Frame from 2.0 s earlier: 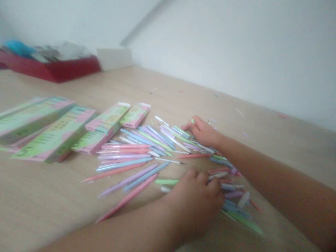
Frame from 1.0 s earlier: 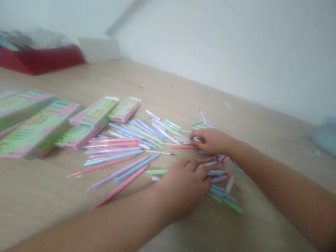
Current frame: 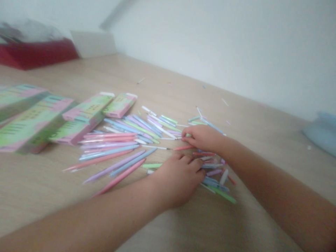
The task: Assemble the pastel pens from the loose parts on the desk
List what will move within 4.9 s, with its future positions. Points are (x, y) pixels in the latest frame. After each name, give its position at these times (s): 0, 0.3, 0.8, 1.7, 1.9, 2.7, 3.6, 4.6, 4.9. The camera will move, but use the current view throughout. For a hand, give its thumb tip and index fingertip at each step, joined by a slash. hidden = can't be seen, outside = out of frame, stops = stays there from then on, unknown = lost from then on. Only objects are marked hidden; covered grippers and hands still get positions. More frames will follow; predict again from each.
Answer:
green pen barrel: (188, 135) (198, 152) (231, 205) (229, 206) (233, 207) (227, 222) (228, 205) (241, 209) (238, 208)
green pen tube: (152, 166) (152, 166) (152, 166) (152, 166) (152, 166) (152, 166) (172, 168) (210, 197) (208, 197)
small green pen tip: hidden hidden hidden (211, 201) (211, 199) (214, 224) (207, 200) (215, 195) (214, 197)
left hand: (199, 181)/(206, 173) (194, 167)/(194, 158) (212, 199)/(222, 199) (203, 199)/(203, 204) (203, 196)/(203, 201) (209, 215)/(208, 221) (170, 162)/(164, 162) (205, 197)/(209, 194) (203, 198)/(204, 194)
right hand: (183, 139)/(184, 140) (186, 134)/(187, 134) (212, 200)/(216, 212) (213, 203)/(212, 204) (215, 204)/(213, 203) (207, 225)/(211, 225) (211, 202)/(215, 205) (222, 200)/(216, 196) (217, 200)/(214, 197)

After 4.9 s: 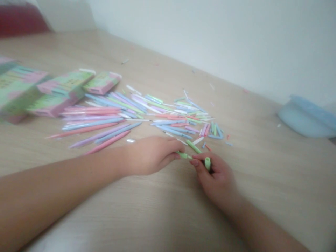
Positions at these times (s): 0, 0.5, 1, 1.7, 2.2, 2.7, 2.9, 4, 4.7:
green pen barrel: (208, 164) (210, 162) (210, 166) hidden hidden (200, 161) (197, 158) (200, 167) (214, 166)
green pen tube: (183, 155) (188, 152) (186, 149) (176, 150) (171, 150) hidden hidden (155, 137) (155, 137)
left hand: (179, 157)/(182, 156) (181, 153)/(191, 152) (180, 151)/(188, 150) (178, 152)/(188, 150) (167, 158)/(167, 159) (170, 146)/(173, 142) (173, 146)/(177, 140) (185, 144)/(184, 145) (188, 147)/(189, 146)
right hand: (192, 159)/(191, 160) (194, 160)/(191, 151) (196, 163)/(190, 155) (200, 164)/(202, 179) (193, 168)/(198, 180) (191, 157)/(192, 168) (193, 158)/(193, 169) (190, 161)/(193, 173) (200, 161)/(199, 176)

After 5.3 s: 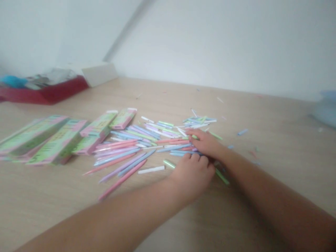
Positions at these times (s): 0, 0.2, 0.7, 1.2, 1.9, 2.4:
green pen barrel: (195, 137) (184, 140) (256, 149) (267, 160) (170, 133) (162, 131)
left hand: (209, 172)/(208, 169) (209, 172)/(207, 169) (208, 172)/(211, 164) stops
right hand: (190, 137)/(185, 133) (181, 143)/(173, 140) (244, 143)/(235, 136) (254, 156)/(245, 150) (167, 133)/(166, 134) (159, 136)/(163, 134)

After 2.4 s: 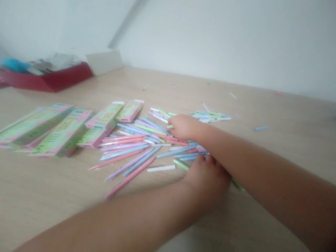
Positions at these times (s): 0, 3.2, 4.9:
green pen barrel: (171, 127) (170, 139) (168, 150)
right hand: (167, 131)/(172, 130) (172, 136)/(171, 134) (170, 144)/(162, 143)

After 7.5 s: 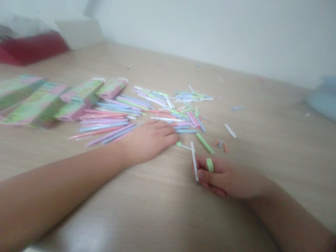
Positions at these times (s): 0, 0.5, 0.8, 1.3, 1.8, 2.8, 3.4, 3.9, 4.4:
green pen barrel: (210, 165) (208, 171) (207, 176) (215, 153) (211, 154) (210, 154) (209, 156) (211, 156) (212, 157)
green pen tube: (179, 144) (180, 143) (176, 164) (170, 138) (168, 136) (169, 137) (169, 138) (171, 143) (172, 144)
white pen refill: (195, 163) (193, 173) (192, 178) (186, 146) (187, 144) (186, 145) (186, 145) (188, 147) (188, 149)
left hand: (171, 144)/(175, 141) (174, 146)/(176, 144) (180, 165)/(186, 160) (167, 140)/(173, 138) (167, 138)/(172, 138) (166, 138)/(171, 138) (167, 139)/(171, 139) (165, 143)/(172, 140) (167, 144)/(173, 142)
right hand: (193, 172)/(202, 182) (192, 184)/(205, 190) (194, 186)/(203, 193) (194, 155)/(201, 157) (195, 156)/(203, 155) (195, 159)/(195, 142) (195, 159)/(192, 146) (197, 161)/(203, 159) (197, 159)/(202, 160)

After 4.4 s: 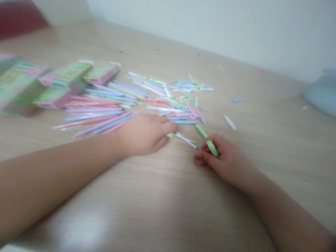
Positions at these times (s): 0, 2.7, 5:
green pen barrel: (212, 148) (237, 160) hidden
green pen tube: (171, 135) (176, 141) hidden
white pen refill: (187, 141) (203, 155) (193, 152)
left hand: (165, 135)/(172, 133) (177, 143)/(178, 140) (182, 152)/(171, 151)
right hand: (196, 151)/(201, 151) (222, 161)/(221, 162) unknown

